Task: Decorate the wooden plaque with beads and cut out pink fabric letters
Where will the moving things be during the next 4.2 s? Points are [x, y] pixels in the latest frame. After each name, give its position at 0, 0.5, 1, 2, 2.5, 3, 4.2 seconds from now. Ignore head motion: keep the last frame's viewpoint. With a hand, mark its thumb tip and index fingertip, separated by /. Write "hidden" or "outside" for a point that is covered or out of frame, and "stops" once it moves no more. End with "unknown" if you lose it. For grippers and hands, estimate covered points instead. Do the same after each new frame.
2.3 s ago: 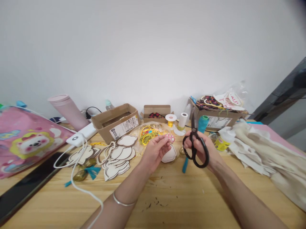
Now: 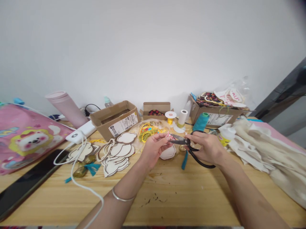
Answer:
black scissors: [189, 144] [190, 144] [190, 145] [189, 145] [189, 145] [188, 145] [203, 131]
right hand: [187, 145]/[185, 142] [188, 145]/[187, 145] [187, 147]/[187, 149] [189, 146]/[189, 148] [188, 146]/[188, 149] [187, 146]/[188, 149] [193, 133]/[195, 132]

